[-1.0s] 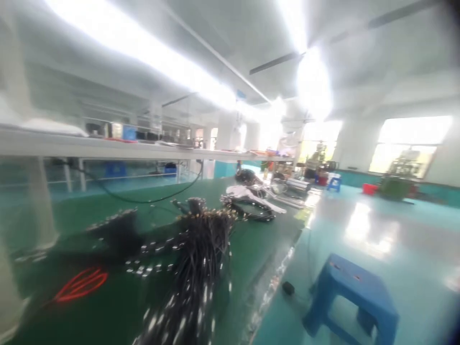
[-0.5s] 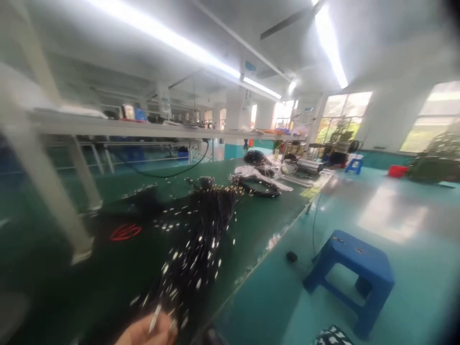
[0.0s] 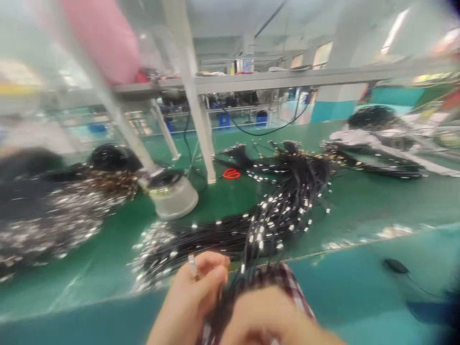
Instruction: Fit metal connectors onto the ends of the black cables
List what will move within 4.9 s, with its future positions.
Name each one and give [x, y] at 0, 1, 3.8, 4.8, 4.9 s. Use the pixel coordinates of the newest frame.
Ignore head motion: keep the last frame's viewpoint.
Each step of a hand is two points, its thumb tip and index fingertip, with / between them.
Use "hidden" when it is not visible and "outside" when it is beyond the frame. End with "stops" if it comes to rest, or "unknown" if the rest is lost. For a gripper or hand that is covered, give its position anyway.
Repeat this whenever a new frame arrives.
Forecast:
black cable with metal connector: [193, 270] [220, 266] [180, 282] [201, 266] [205, 265]
piece of yellow tape: hidden [224, 268] [179, 280] hidden hidden
left hand: [229, 265]/[225, 268] [224, 269]/[216, 285] [194, 297]/[212, 298] [216, 277]/[219, 270] [221, 279]/[223, 278]
right hand: [245, 302]/[237, 303] [228, 262]/[226, 266] [218, 329]/[203, 323] unknown

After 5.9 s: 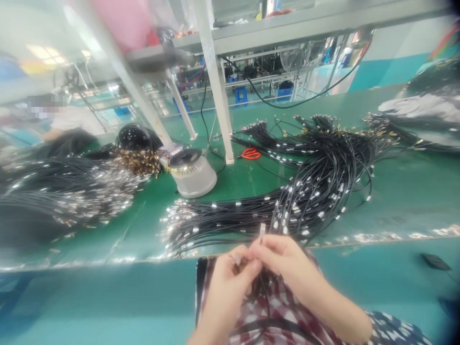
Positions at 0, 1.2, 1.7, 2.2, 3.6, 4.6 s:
black cable with metal connector: [262, 235] hidden [217, 224] [218, 224] [263, 252] [267, 258]
piece of yellow tape: hidden hidden hidden hidden [260, 236] [267, 259]
left hand: [263, 258]/[259, 268] [271, 262]/[271, 245] [214, 236]/[227, 240] [214, 235]/[231, 241] [260, 252]/[260, 261] [270, 267]/[266, 252]
right hand: [252, 247]/[255, 260] [248, 246]/[248, 256] [201, 179]/[201, 182] [187, 169]/[191, 172] [261, 240]/[267, 249] [268, 260]/[275, 270]

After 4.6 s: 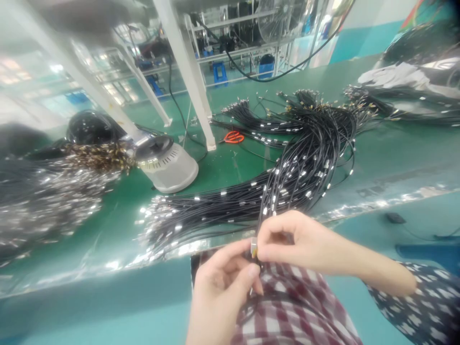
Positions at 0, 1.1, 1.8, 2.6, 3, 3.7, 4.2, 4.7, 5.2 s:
black cable with metal connector: [254, 252] [241, 248] [236, 252] [234, 247] [232, 249] hidden hidden hidden hidden
black cable with metal connector: hidden hidden hidden hidden hidden [248, 236] [232, 239] [218, 242] [205, 233]
piece of yellow tape: [254, 254] [246, 249] [237, 255] [234, 249] hidden hidden hidden hidden hidden
left hand: [258, 261]/[254, 245] [245, 248]/[240, 249] [244, 256]/[232, 251] [237, 247]/[237, 267] [240, 256]/[236, 274] [228, 249]/[230, 247] [244, 259]/[238, 254] [223, 244]/[232, 250] [203, 237]/[215, 248]
right hand: [255, 255]/[264, 264] [251, 248]/[250, 261] [241, 246]/[244, 256] [233, 242]/[240, 253] [228, 252]/[235, 255] [238, 248]/[239, 261] [221, 252]/[215, 254] [204, 230]/[217, 242] [160, 164]/[163, 170]

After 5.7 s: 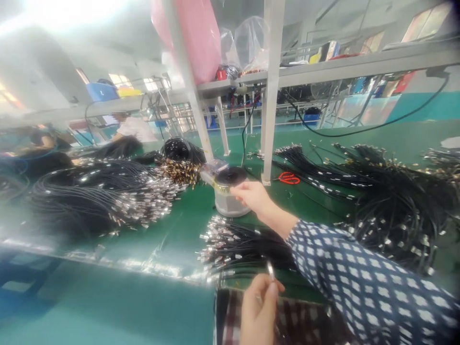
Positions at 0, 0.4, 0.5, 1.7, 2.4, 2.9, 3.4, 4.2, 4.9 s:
black cable with metal connector: [271, 272] [307, 296] [324, 306] [344, 321] [331, 310] [316, 300] [315, 298] [324, 297] [324, 304]
piece of yellow tape: hidden [325, 288] [340, 306] [349, 325] [333, 313] [321, 305] [319, 301] [325, 302] [325, 307]
left hand: [278, 279]/[282, 293] [317, 305]/[322, 321] [335, 319]/[336, 331] [346, 336]/[333, 308] [335, 313]/[325, 306] [321, 301]/[313, 297] [322, 303]/[308, 294] [328, 302]/[328, 324] [327, 308]/[326, 335]
right hand: [232, 190]/[235, 196] [323, 288]/[335, 299] [338, 307]/[350, 321] [360, 333]/outside [346, 322]/[355, 340] [329, 314]/[326, 316] [329, 301]/[331, 318] [327, 292]/[334, 310] [331, 300]/[332, 315]

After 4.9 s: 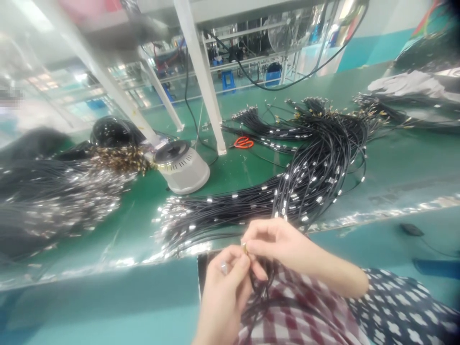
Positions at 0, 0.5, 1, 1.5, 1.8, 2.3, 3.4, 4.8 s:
black cable with metal connector: [245, 248] [252, 214] hidden hidden hidden hidden hidden hidden
black cable with metal connector: hidden hidden hidden [219, 233] [218, 228] [217, 228] [241, 241] [252, 247]
piece of yellow tape: [246, 250] [252, 215] hidden hidden hidden hidden hidden hidden
piece of yellow tape: hidden hidden hidden hidden hidden hidden [272, 244] [256, 249]
left hand: [249, 250]/[249, 269] [241, 253]/[246, 256] [266, 275]/[250, 269] [225, 237]/[231, 240] [224, 230]/[230, 237] [223, 230]/[229, 238] [256, 243]/[249, 251] [260, 256]/[249, 238]
right hand: [243, 245]/[249, 255] [249, 208]/[247, 212] [231, 254]/[232, 256] [197, 203]/[197, 207] [171, 170]/[173, 176] unknown

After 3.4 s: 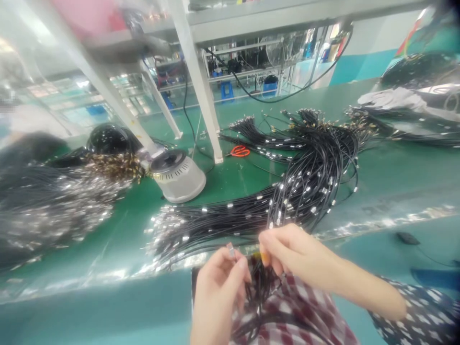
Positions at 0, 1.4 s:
black cable with metal connector: [234, 254] [245, 260]
piece of yellow tape: [264, 258] [249, 263]
left hand: [249, 257]/[242, 264] [253, 270]/[242, 251]
right hand: [256, 233]/[268, 270] [253, 263]/[257, 253]

